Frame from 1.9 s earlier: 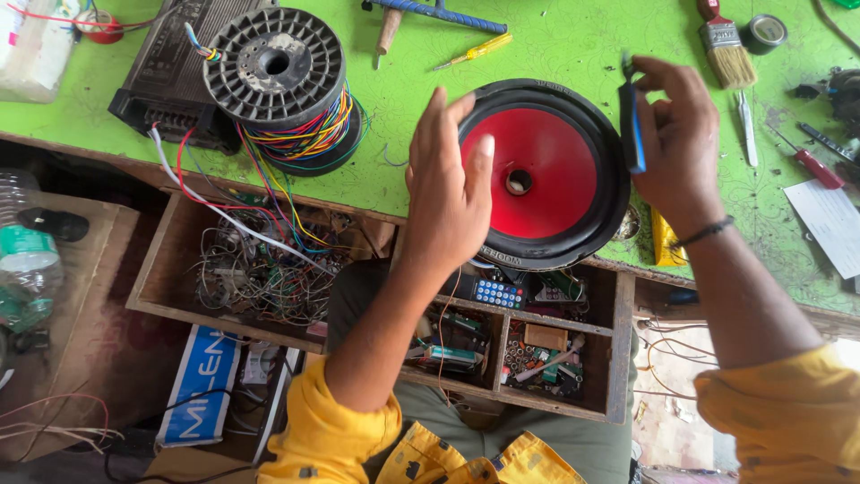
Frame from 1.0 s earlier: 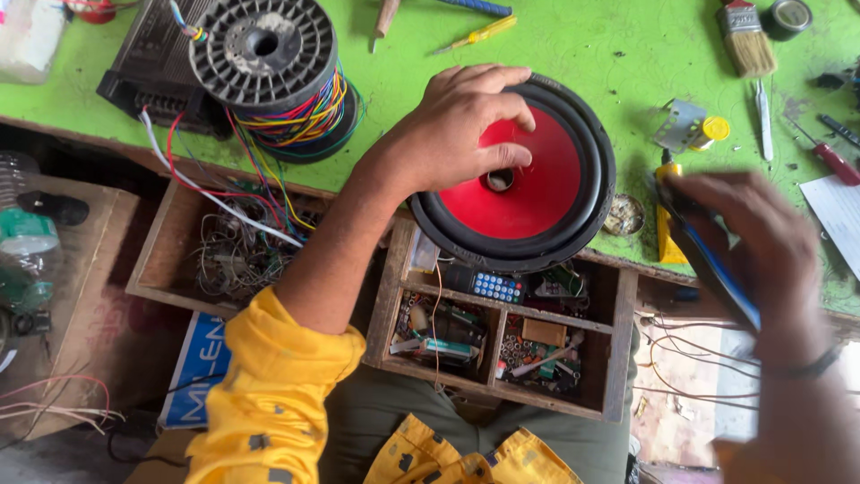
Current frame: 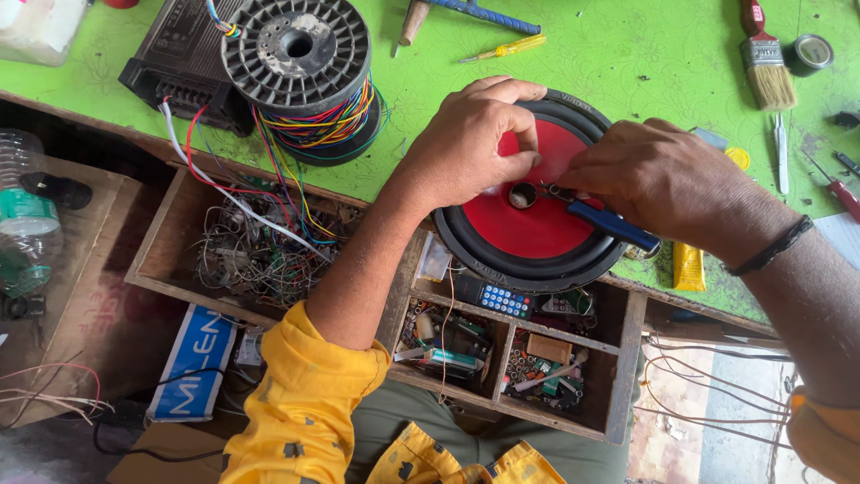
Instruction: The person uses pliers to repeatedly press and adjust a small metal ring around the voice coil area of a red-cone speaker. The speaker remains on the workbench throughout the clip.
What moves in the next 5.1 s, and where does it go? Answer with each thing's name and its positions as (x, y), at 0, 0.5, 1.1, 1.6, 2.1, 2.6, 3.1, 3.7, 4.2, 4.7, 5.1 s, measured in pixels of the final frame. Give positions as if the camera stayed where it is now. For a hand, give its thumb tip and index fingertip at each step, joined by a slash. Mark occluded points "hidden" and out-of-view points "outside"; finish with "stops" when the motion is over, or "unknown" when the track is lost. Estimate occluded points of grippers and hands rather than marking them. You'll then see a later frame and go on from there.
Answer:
blue-handled cutting pliers: (602, 218) (595, 208) (597, 184) (596, 195) (600, 200) (596, 201) (592, 209) (588, 210) (593, 209) (592, 219) (593, 211)
right hand: (594, 201)/(555, 178) (576, 191)/(550, 171) (580, 171)/(558, 152) (585, 183)/(555, 162) (591, 191)/(561, 167) (581, 190)/(554, 166) (579, 199)/(554, 175) (579, 199)/(551, 176) (577, 198)/(555, 171) (583, 205)/(542, 186) (586, 198)/(553, 179)

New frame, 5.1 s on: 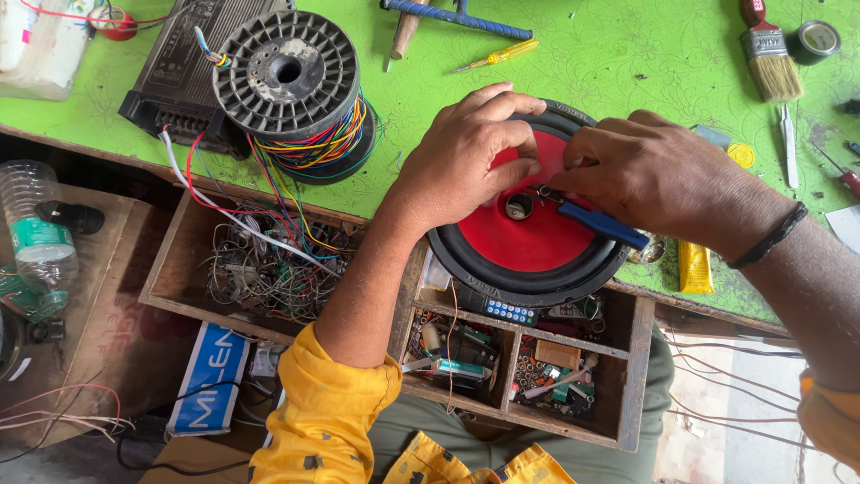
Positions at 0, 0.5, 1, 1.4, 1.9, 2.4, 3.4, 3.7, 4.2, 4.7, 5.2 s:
blue-handled cutting pliers: (593, 218) (594, 224) (596, 214) (597, 195) (601, 197) (606, 204) (568, 312) (698, 315) (627, 248) (608, 225) (594, 230)
left hand: (536, 172)/(525, 157) (537, 170)/(525, 157) (540, 172)/(528, 155) (538, 172)/(528, 157) (537, 169)/(525, 154) (540, 168)/(522, 153) (551, 88)/(540, 85) (554, 202)/(521, 184) (545, 185)/(523, 174) (532, 166)/(518, 155) (540, 169)/(525, 159)
right hand: (586, 204)/(551, 187) (583, 211)/(553, 191) (589, 194)/(554, 178) (591, 181)/(556, 163) (601, 183)/(563, 162) (605, 182)/(574, 161) (620, 300)/(634, 287) (702, 266)/(695, 247) (622, 231)/(595, 197) (585, 210)/(552, 187) (577, 215)/(549, 196)

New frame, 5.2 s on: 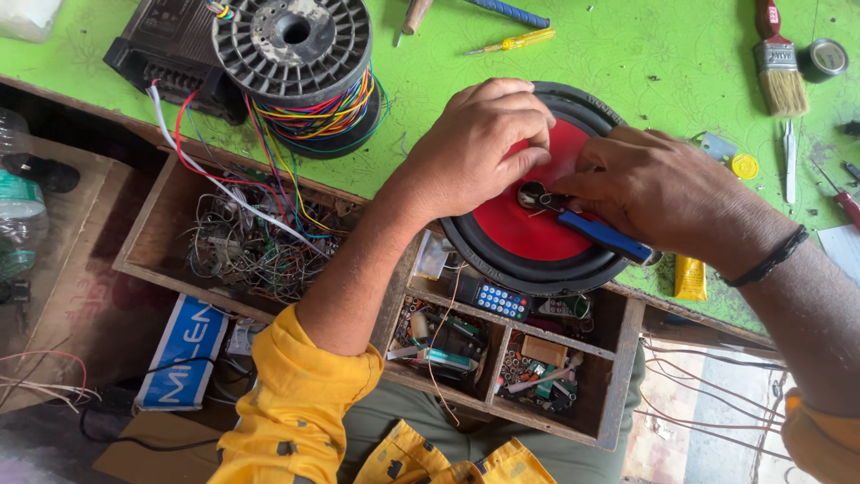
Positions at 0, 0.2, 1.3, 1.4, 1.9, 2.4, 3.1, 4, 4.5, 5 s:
blue-handled cutting pliers: (594, 227) (600, 213) (589, 217) (585, 229) (591, 205) (601, 202) (615, 212) (554, 337) (601, 230) (573, 215)
red-cone speaker: (537, 190) (539, 190) (539, 190) (539, 190) (540, 190) (539, 190) (537, 190) (513, 189) stops
left hand: (546, 161)/(532, 149) (546, 159)/(535, 148) (549, 163)/(539, 150) (550, 161)/(534, 152) (547, 162)/(536, 148) (544, 161)/(537, 149) (553, 150)/(535, 140) (486, 187)/(503, 163) (503, 176)/(490, 167) (512, 174)/(502, 162)
right hand: (579, 211)/(552, 190) (584, 201)/(562, 177) (575, 203)/(558, 177) (569, 212)/(559, 189) (580, 189)/(565, 160) (585, 188)/(571, 161) (602, 182)/(588, 148) (547, 286)/(572, 276) (581, 209)/(564, 184) (557, 205)/(528, 177)

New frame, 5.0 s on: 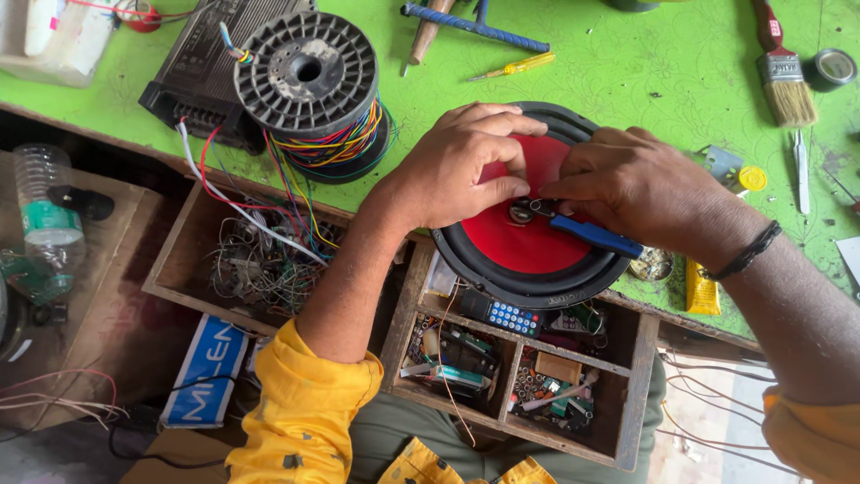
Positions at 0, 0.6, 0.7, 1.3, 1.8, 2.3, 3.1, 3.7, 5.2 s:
blue-handled cutting pliers: (586, 230) (589, 226) (583, 224) (582, 226) (589, 213) (590, 210) (590, 209) (593, 207) (728, 284)
left hand: (523, 192)/(512, 180) (532, 173)/(521, 166) (532, 174)/(521, 167) (535, 175)/(525, 171) (532, 178)/(523, 172) (533, 177)/(528, 168) (531, 176)/(522, 167) (533, 173)/(531, 151) (533, 169)/(514, 164)
right hand: (569, 220)/(539, 194) (567, 214)/(538, 191) (565, 213)/(535, 191) (563, 212)/(537, 191) (570, 201)/(549, 177) (571, 198)/(550, 175) (570, 195)/(551, 170) (571, 198)/(553, 169) (677, 240)/(679, 227)

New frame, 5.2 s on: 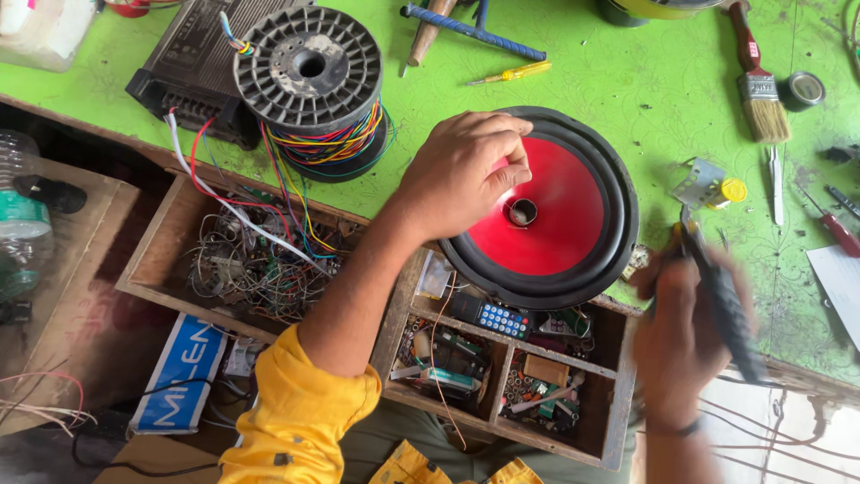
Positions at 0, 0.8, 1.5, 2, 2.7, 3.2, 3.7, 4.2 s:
blue-handled cutting pliers: (716, 289) (744, 304) hidden hidden (608, 250) (597, 245) (598, 240) (589, 240)
left hand: (530, 174)/(511, 169) (538, 234)/(540, 216) (534, 195)/(531, 190) (540, 188)/(539, 180) (547, 184)/(555, 172) (550, 186)/(554, 180) stops
right hand: (668, 247)/(670, 234) (766, 293)/(736, 301) (750, 273)/(725, 279) (755, 272)/(729, 278) (591, 233)/(573, 204) (588, 228)/(562, 199) (588, 222)/(564, 198) (583, 219)/(558, 193)

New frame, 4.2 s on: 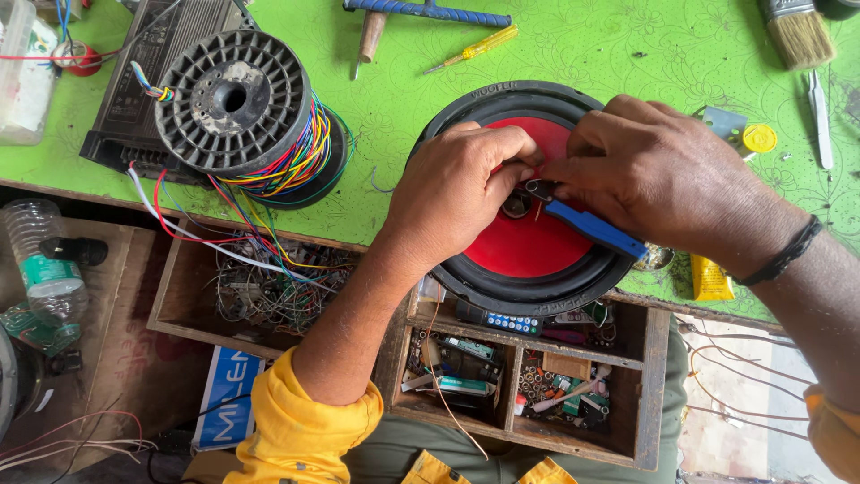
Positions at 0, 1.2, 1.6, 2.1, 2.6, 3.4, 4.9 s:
blue-handled cutting pliers: (586, 222) (687, 231) (638, 273) (597, 243) (589, 237) (591, 229) (603, 216)
left hand: (527, 168)/(531, 161) (492, 128)/(491, 114) (532, 201)/(510, 179) (523, 181)/(511, 178) (526, 180)/(520, 174) (533, 172)/(523, 167) (534, 167)/(522, 161)
right hand: (576, 198)/(543, 172) (641, 184)/(634, 146) (611, 255)/(604, 222) (583, 229)/(572, 197) (579, 222)/(557, 190) (575, 214)/(562, 187) (580, 196)/(563, 171)

